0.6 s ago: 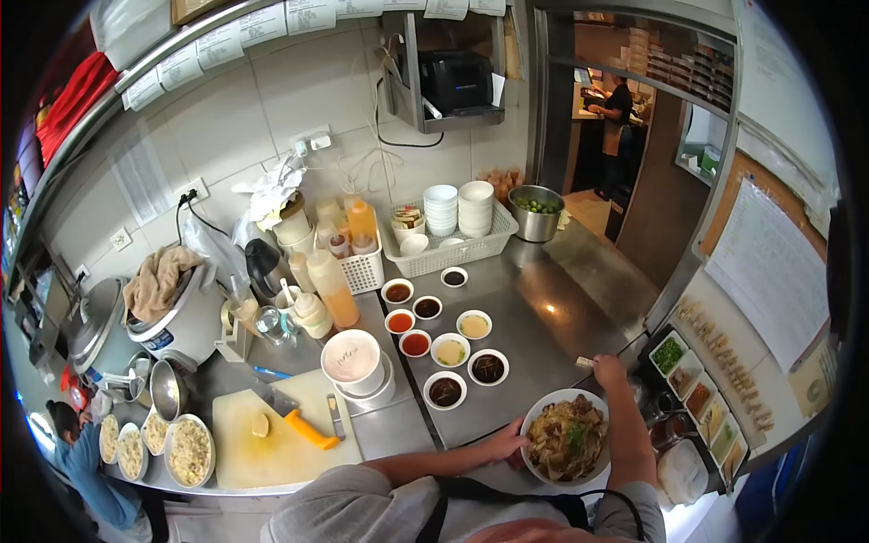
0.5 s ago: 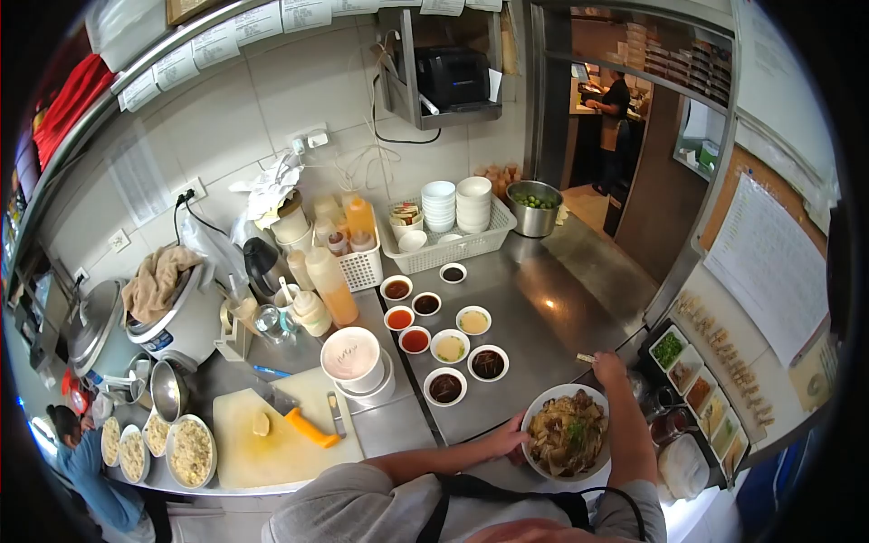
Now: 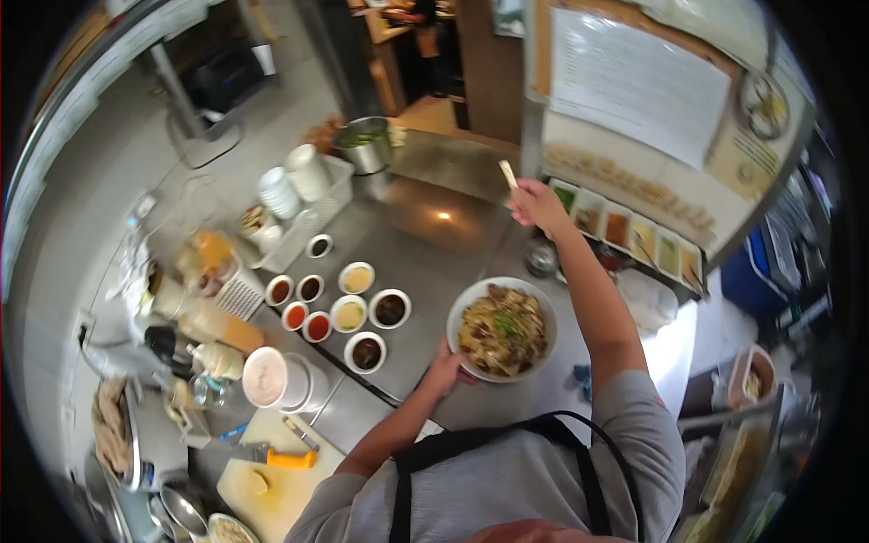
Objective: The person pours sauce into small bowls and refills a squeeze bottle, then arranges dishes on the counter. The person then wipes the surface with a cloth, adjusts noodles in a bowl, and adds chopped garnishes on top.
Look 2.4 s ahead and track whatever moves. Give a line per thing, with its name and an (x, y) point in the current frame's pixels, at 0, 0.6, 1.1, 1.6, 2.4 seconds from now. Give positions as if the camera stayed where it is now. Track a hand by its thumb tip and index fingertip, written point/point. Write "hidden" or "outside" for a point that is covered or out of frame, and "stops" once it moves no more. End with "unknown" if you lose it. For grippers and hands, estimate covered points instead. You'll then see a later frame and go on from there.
wooden clothespin: (509, 175) (635, 191) hidden hidden hidden
right hand: (514, 193)/(512, 191) (635, 196)/(636, 196) (631, 153)/(629, 155) (597, 152)/(596, 154) (610, 159)/(610, 157)

